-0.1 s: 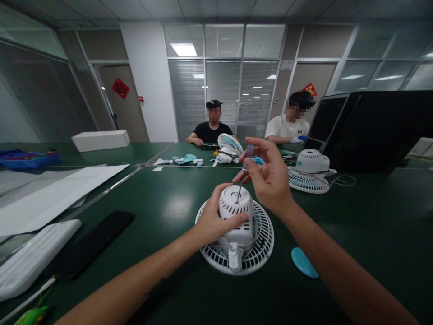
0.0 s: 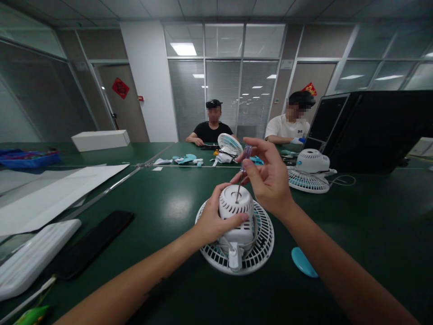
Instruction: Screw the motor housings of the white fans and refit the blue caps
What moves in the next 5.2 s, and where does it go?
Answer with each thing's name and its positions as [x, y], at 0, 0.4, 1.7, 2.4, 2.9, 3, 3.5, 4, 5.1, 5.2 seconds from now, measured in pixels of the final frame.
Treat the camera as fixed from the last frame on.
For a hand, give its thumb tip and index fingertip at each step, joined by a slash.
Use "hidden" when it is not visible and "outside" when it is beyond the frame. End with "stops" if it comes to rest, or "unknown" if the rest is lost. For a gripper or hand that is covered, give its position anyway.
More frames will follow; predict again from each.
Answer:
purple-handled screwdriver: [243, 172] [239, 175] [244, 173] [233, 186] [229, 188] [230, 186] [236, 176] stops
left hand: [248, 217]/[234, 188] [248, 217]/[235, 185] [248, 217]/[234, 188] [247, 216]/[235, 188] [246, 215]/[235, 186] [247, 215]/[235, 186] [248, 217]/[235, 185] [247, 217]/[234, 187] [247, 217]/[244, 204] [246, 213]/[244, 205]
right hand: [242, 160]/[242, 141] [238, 166]/[232, 145] [241, 157]/[247, 144] [232, 182]/[218, 166] [233, 187]/[212, 168] [234, 183]/[215, 164] [240, 166]/[229, 141] [237, 167]/[230, 147] stops

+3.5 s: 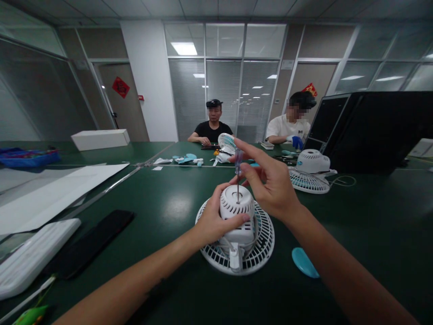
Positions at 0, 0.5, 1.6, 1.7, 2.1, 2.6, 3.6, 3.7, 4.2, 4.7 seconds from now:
purple-handled screwdriver: [238, 176] [239, 176] [242, 177] [240, 176] [247, 175] [245, 175] [247, 174] [249, 174] [270, 193] [315, 225]
left hand: [250, 217]/[236, 185] [248, 217]/[235, 187] [248, 217]/[245, 205] [247, 213]/[245, 205] [243, 202]/[244, 207] [243, 201]/[244, 206] [243, 201]/[243, 208] stops
right hand: [241, 166]/[231, 141] [239, 167]/[231, 147] [240, 167]/[235, 150] [241, 167]/[232, 150] [240, 167]/[238, 147] [249, 161]/[238, 134] [242, 166]/[248, 152] [245, 165]/[255, 154] [286, 183]/[300, 181] [331, 232]/[334, 232]

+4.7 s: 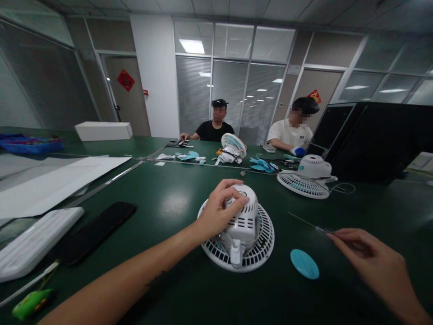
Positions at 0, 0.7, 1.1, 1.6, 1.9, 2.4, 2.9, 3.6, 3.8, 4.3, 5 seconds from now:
white desk fan: [237, 229] [238, 228] [238, 228] [237, 224] [237, 216] [236, 214] stops
purple-handled screwdriver: [317, 227] [314, 243] stops
round blue cap: [304, 264] [305, 263] [287, 218] [240, 184] [239, 182] [236, 182] [238, 182] [251, 180] stops
left hand: [246, 199]/[244, 207] [245, 200]/[247, 196] [253, 218]/[235, 179] [250, 207]/[233, 174] [251, 200]/[235, 172] [252, 200]/[243, 173] [246, 192]/[244, 174] [247, 182]/[252, 177] [247, 181]/[254, 177] [241, 178]/[252, 177] [248, 183]/[248, 172]
right hand: [330, 235]/[332, 236] [301, 271]/[293, 252] [287, 230]/[282, 213] [242, 191]/[237, 180] [242, 188]/[235, 178] [243, 185]/[238, 178] [240, 180]/[239, 178] [236, 214]/[248, 182] [229, 217]/[248, 180] [235, 215]/[246, 179] [236, 217]/[246, 180]

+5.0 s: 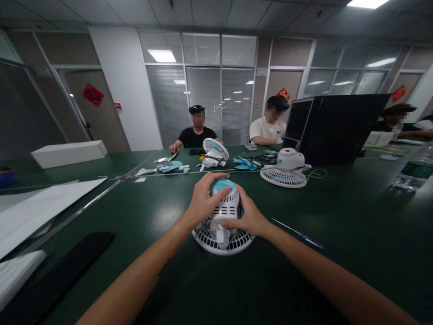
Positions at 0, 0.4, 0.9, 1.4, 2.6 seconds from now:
white desk fan: [224, 218] [224, 219] [225, 219] [226, 219] [242, 235]
purple-handled screwdriver: [299, 234] [299, 234] [299, 234] [302, 234] [297, 218]
round blue cap: [224, 186] [226, 187] [226, 186] [226, 186] [245, 196]
left hand: [228, 187]/[227, 176] [220, 185]/[231, 174] [227, 187]/[231, 181] [231, 194]/[228, 177] [221, 200]/[235, 194]
right hand: [221, 224]/[227, 183] [220, 224]/[226, 183] [230, 217]/[235, 179] [304, 236]/[313, 241] [232, 222]/[235, 187]

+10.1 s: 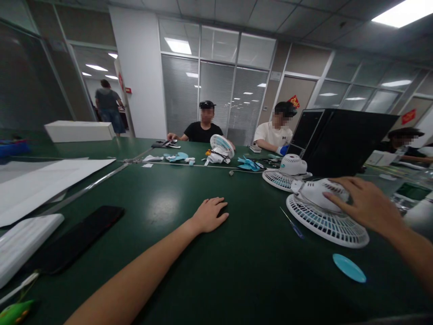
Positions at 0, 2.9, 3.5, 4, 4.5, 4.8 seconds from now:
white desk fan: [325, 210] [224, 252] [224, 252] [228, 240] [230, 221] [231, 222]
left hand: [228, 214]/[228, 204] [213, 188]/[219, 189] [216, 174]/[226, 177] [236, 225]/[238, 192] [240, 208]/[230, 179] [240, 208]/[234, 182]

